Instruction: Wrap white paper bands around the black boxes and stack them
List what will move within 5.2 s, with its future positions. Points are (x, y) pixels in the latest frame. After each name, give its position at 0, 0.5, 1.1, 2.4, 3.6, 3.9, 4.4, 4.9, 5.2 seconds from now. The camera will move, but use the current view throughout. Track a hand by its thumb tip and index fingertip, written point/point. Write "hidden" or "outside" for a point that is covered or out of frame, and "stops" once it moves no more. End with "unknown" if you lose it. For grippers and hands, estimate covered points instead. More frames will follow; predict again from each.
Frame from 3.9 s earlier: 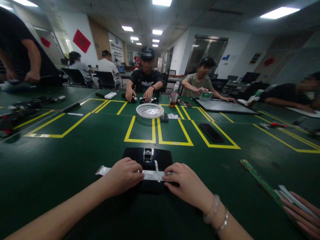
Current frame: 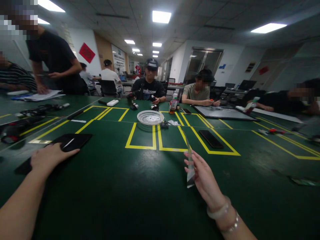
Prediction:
flat black plastic base: (58, 150) (144, 167) (149, 172) (146, 171) (55, 151) stops
white flat ribbon band: (190, 153) (189, 149) (144, 165) (144, 176) (60, 151) (66, 153) (137, 169) (155, 148) (180, 142)
left hand: (80, 147)/(66, 147) (137, 185)/(143, 160) (143, 184)/(149, 176) (146, 196)/(152, 167) (80, 146)/(61, 149) (83, 148)/(74, 148) (130, 171)/(134, 164) (121, 154)/(121, 142) (86, 146)/(73, 149)
right hand: (191, 154)/(190, 150) (191, 154)/(190, 149) (171, 175)/(164, 168) (170, 176)/(164, 170) (172, 175)/(165, 170) (172, 176)/(164, 171) (168, 187)/(162, 176) (178, 165)/(175, 156) (187, 156)/(185, 150)

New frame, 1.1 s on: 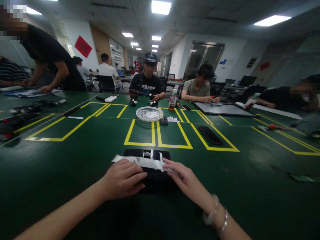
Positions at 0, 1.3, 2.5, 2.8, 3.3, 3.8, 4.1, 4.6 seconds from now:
flat black plastic base: (147, 171) (145, 169) (49, 148) (47, 149) (47, 149) (47, 149) (48, 150) (53, 148)
white flat ribbon band: (142, 162) (143, 174) (56, 148) (63, 150) (136, 166) (153, 145) (180, 139) (177, 141)
left hand: (142, 182)/(148, 173) (145, 194)/(151, 164) (77, 143)/(57, 146) (80, 145)/(70, 145) (128, 168)/(132, 162) (119, 151)/(119, 139) (83, 143)/(70, 146) (80, 143)/(64, 141)
right hand: (170, 172)/(163, 165) (169, 173)/(163, 167) (171, 173)/(164, 167) (171, 173)/(164, 168) (167, 185)/(161, 174) (177, 162)/(175, 153) (187, 153)/(185, 147) (186, 153)/(185, 147)

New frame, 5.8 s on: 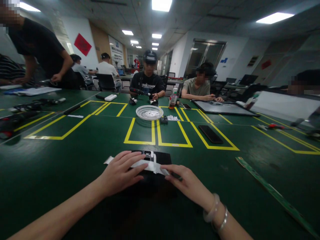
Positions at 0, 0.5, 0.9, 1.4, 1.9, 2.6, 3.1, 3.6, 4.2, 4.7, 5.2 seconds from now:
flat black plastic base: (147, 173) (147, 173) (147, 173) (147, 172) (133, 153) (40, 149) (39, 150) (39, 150) (39, 150) (41, 150) (67, 144)
white flat ribbon band: (142, 165) (144, 177) (144, 177) (143, 177) (126, 159) (47, 151) (47, 156) (103, 146) (141, 168) (144, 163) (147, 153)
left hand: (141, 173)/(147, 166) (140, 185)/(144, 181) (142, 186)/(144, 181) (144, 201)/(151, 166) (132, 171)/(135, 151) (68, 143)/(54, 151) (73, 142)/(65, 152) (109, 147)/(113, 141) (131, 168)/(140, 164) (75, 143)/(79, 150) (87, 146)/(81, 144)
right hand: (167, 177)/(161, 168) (167, 184)/(161, 180) (165, 186)/(161, 182) (165, 184)/(164, 184) (174, 168)/(167, 161) (172, 171)/(165, 166) (171, 171)/(165, 166) (171, 172)/(163, 164) (166, 182)/(160, 175) (168, 176)/(161, 169) (173, 163)/(166, 160)

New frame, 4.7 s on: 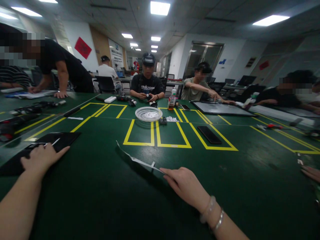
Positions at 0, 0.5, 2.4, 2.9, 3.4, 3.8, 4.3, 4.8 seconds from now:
flat black plastic base: (42, 151) (67, 146) (142, 172) (142, 172) (142, 172) (143, 172) (135, 162) (81, 138)
white flat ribbon band: (142, 163) (145, 153) (134, 177) (133, 177) (136, 177) (137, 177) (124, 167) (73, 150)
left hand: (75, 145)/(79, 151) (87, 147)/(81, 146) (101, 167)/(111, 162) (110, 176)/(106, 173) (130, 190)/(138, 162) (139, 199)/(146, 165) (133, 182)/(140, 158) (97, 144)/(88, 138)
right hand: (166, 176)/(160, 170) (171, 163)/(164, 160) (166, 181)/(160, 173) (167, 181)/(161, 175) (152, 211)/(147, 179) (149, 214)/(147, 178) (170, 171)/(162, 162) (168, 173)/(160, 166)

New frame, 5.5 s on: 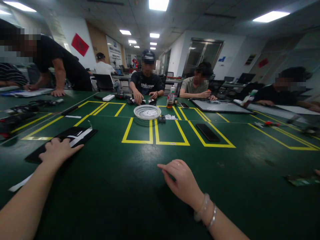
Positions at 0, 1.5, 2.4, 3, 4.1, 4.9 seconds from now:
flat black plastic base: (63, 143) (62, 145) (62, 144) (65, 144) (142, 167) (140, 164)
white flat ribbon band: (60, 152) (140, 174) (138, 170) (138, 171) (147, 155) (136, 172)
left hand: (83, 143)/(72, 149) (137, 182)/(144, 170) (85, 145)/(82, 144) (85, 145)/(75, 141) (138, 191)/(147, 158) (133, 182)/(138, 176)
right hand: (165, 172)/(157, 167) (157, 185)/(148, 173) (162, 179)/(156, 167) (163, 180)/(155, 170) (169, 168)/(166, 157) (152, 198)/(148, 171)

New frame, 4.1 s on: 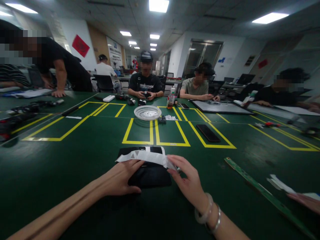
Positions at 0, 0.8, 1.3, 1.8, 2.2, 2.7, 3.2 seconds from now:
flat black plastic base: (143, 168) (140, 166) (139, 165) (116, 139) (70, 142) (52, 147) (53, 147)
white flat ribbon band: (147, 156) (136, 173) (133, 174) (109, 149) (67, 150) (56, 154) (63, 148)
left hand: (139, 192)/(147, 159) (134, 183)/(139, 177) (142, 187)/(145, 160) (120, 152)/(116, 138) (90, 142)/(78, 137) (78, 143)/(67, 150) (82, 146)/(81, 150)
right hand: (170, 169)/(167, 158) (153, 199)/(148, 172) (159, 178)/(157, 156) (166, 170)/(159, 159) (167, 170)/(160, 163) stops

